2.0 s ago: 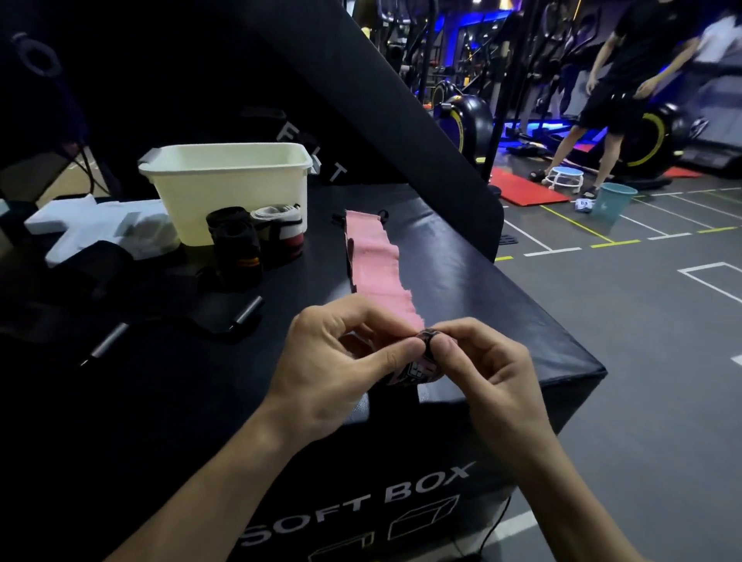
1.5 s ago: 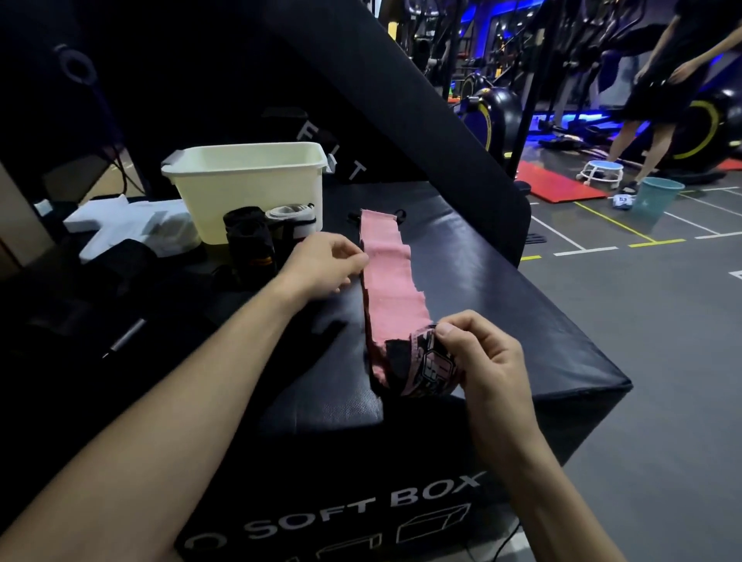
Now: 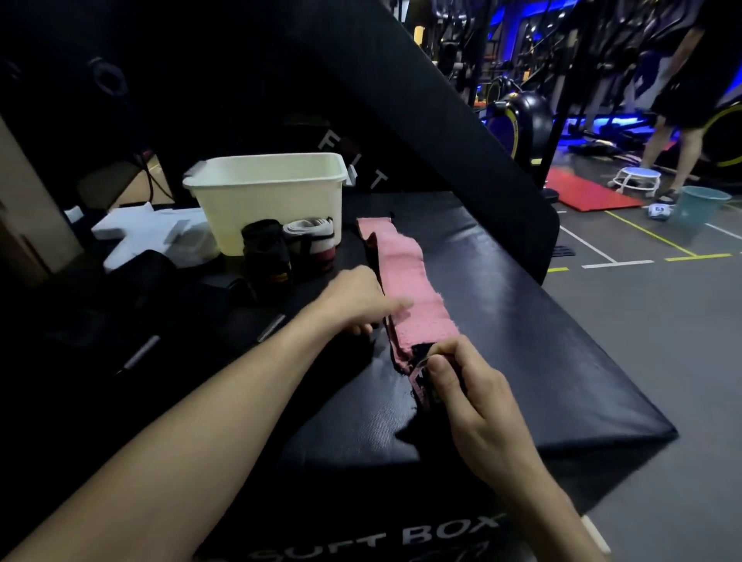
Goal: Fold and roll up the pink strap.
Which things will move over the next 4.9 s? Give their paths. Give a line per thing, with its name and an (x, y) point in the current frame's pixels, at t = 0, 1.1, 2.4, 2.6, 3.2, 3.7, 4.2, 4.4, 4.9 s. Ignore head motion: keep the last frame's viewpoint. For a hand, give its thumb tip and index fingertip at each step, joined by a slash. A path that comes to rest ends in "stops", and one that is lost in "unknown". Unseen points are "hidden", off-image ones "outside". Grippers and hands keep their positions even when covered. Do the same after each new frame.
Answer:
pink wrist strap with black ends: (408, 295) (419, 311) (408, 322) (409, 323) (409, 322) (407, 321) (408, 319) (408, 317) (410, 311)
left hand: (410, 305)/(378, 318) (414, 311)/(384, 313) (415, 441)/(411, 433) (420, 443)/(417, 434) (424, 436)/(417, 431) (425, 433)/(413, 428) (426, 426)/(415, 420) (425, 423)/(418, 409) (420, 410)/(415, 403)
right hand: (433, 357)/(431, 375) (446, 387)/(437, 399) (432, 440)/(433, 429) (431, 442)/(430, 427) (426, 427)/(439, 440) (429, 446)/(432, 439) (426, 427)/(432, 422) (424, 417)/(432, 418) (425, 419)/(426, 412)

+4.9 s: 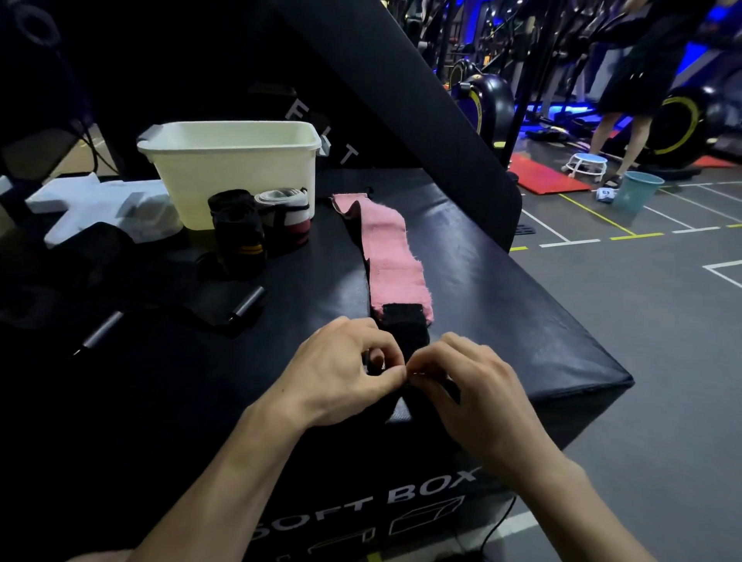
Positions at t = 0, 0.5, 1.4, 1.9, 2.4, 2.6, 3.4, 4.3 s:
left hand: (409, 370)/(402, 365) (411, 371)/(399, 368) (409, 350)/(392, 345) (407, 361)/(394, 345) (408, 357)/(401, 333) (408, 348)/(397, 340) (403, 336)/(397, 332) (391, 357)/(400, 341)
right hand: (412, 380)/(414, 373) (412, 386)/(414, 378) (401, 361)/(422, 356) (407, 348)/(417, 350) (413, 351)/(412, 348) (413, 346)/(411, 346) (407, 363)/(414, 348) (416, 335)/(418, 342)

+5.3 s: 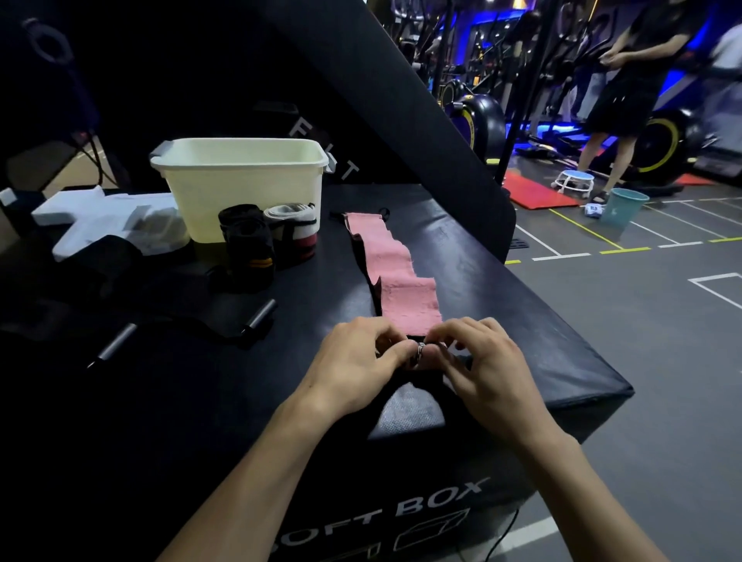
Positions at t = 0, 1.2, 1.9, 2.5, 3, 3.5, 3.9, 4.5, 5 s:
left hand: (414, 343)/(408, 344) (426, 326)/(407, 331) (395, 280)/(384, 287) (388, 259)/(375, 253) (382, 246)/(371, 245) (380, 235)/(371, 225) (390, 247)/(394, 250) (398, 251)/(382, 249) (389, 240)/(362, 237)
right hand: (425, 349)/(431, 346) (426, 332)/(420, 323) (423, 327)/(413, 329) (417, 326)/(413, 328) (400, 359)/(414, 331) (400, 359)/(411, 326) (401, 358)/(408, 325) stops

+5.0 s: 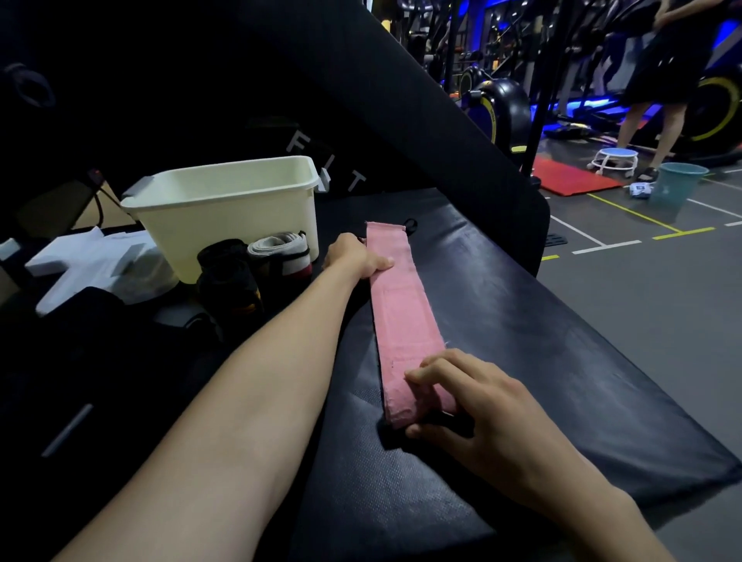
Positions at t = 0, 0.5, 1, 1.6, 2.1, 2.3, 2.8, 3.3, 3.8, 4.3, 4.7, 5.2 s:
pink wrist strap with black ends: (405, 319) (404, 319) (404, 320) (405, 339) (404, 341) (399, 335) (394, 351) (398, 338) (398, 333) (396, 370) (395, 352) (394, 338)
left hand: (397, 263)/(368, 260) (373, 254)/(370, 247) (393, 259)/(395, 266) (436, 298)/(409, 291) (441, 353)/(415, 307) (435, 340)/(418, 294) (419, 312)/(417, 305) (417, 345)/(424, 316) (415, 325)/(420, 304) (416, 356)/(422, 316) (413, 337)/(402, 296) (403, 315)/(368, 281)
right hand: (408, 432)/(411, 387) (409, 429)/(413, 383) (407, 421)/(410, 378) (403, 407)/(406, 392) (397, 423)/(403, 415) (395, 391)/(406, 405) (389, 358)/(401, 356) (392, 417)/(402, 372) (406, 406)/(393, 356) (401, 430)/(397, 394) (394, 388)/(404, 395) (388, 341)/(399, 379)

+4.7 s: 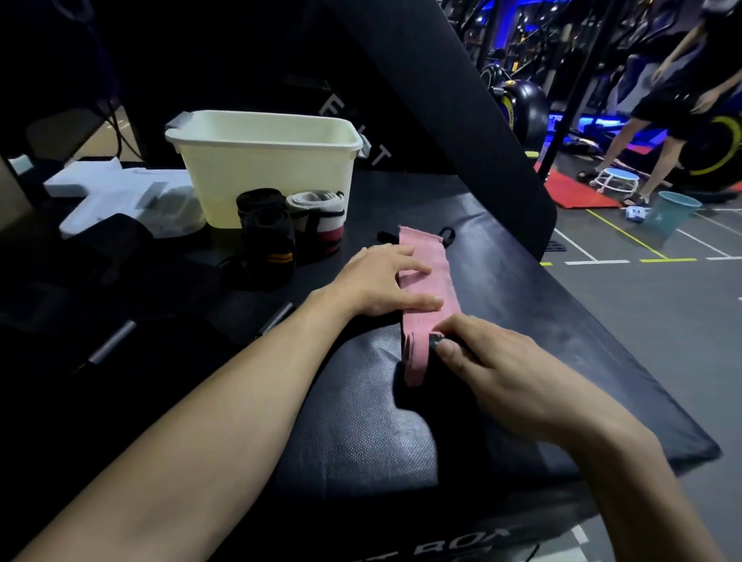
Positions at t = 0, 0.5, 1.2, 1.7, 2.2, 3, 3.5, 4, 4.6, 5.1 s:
pink wrist strap with black ends: (427, 315) (426, 303) (424, 299) (426, 296) (424, 300) (426, 319) (419, 306) (420, 309) (428, 301) (423, 291)
left hand: (441, 305)/(430, 268) (431, 285)/(399, 249) (431, 278)/(405, 264) (428, 254)/(404, 256) (422, 267)/(421, 247) (426, 287)/(419, 278) (425, 286)/(418, 277) (427, 286)/(419, 279) (410, 276)/(416, 271) (396, 274)/(418, 271)
right hand: (434, 341)/(438, 351) (434, 299)/(434, 337) (437, 316)/(431, 319) (435, 317)/(425, 324) (434, 322)/(447, 326) (422, 392)/(422, 326) (416, 344)/(407, 319) (427, 301)/(416, 307) (410, 331)/(426, 284) (410, 330)/(423, 284)

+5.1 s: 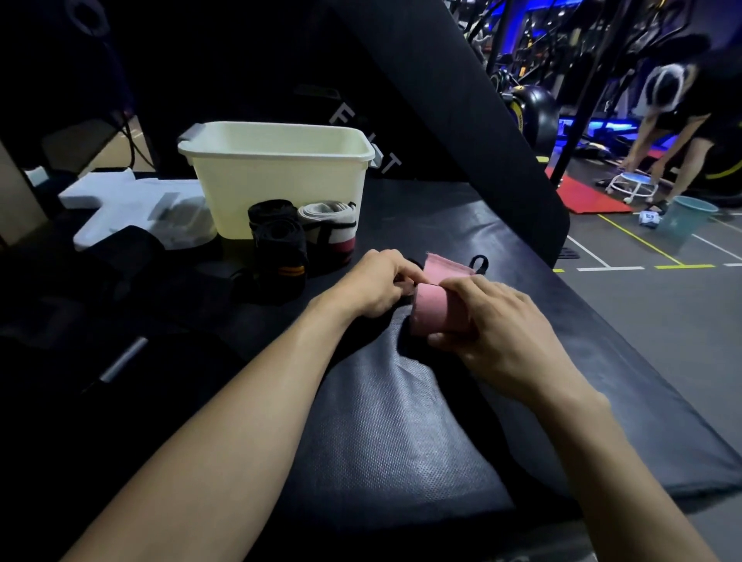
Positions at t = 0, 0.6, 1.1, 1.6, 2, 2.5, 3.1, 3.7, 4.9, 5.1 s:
pink wrist strap with black ends: (438, 305) (433, 325) (436, 316) (448, 304) (478, 297) (518, 309) (510, 316) (532, 332) (544, 324) (541, 326)
left hand: (409, 286)/(432, 283) (415, 311)/(438, 315) (419, 324)/(431, 307) (417, 319)/(433, 300) (444, 308)/(451, 278) (509, 300)/(494, 277) (496, 282)/(507, 262) (523, 304)/(502, 269) (490, 248)/(491, 261) (483, 264)/(476, 263)
right hand: (425, 346)/(438, 297) (424, 323)/(446, 310) (440, 290)/(442, 276) (426, 346)/(460, 284) (456, 317)/(481, 274) (501, 318)/(508, 288) (523, 301)/(488, 281) (550, 315)/(486, 292) (520, 309)/(514, 312) (518, 313)/(514, 305)

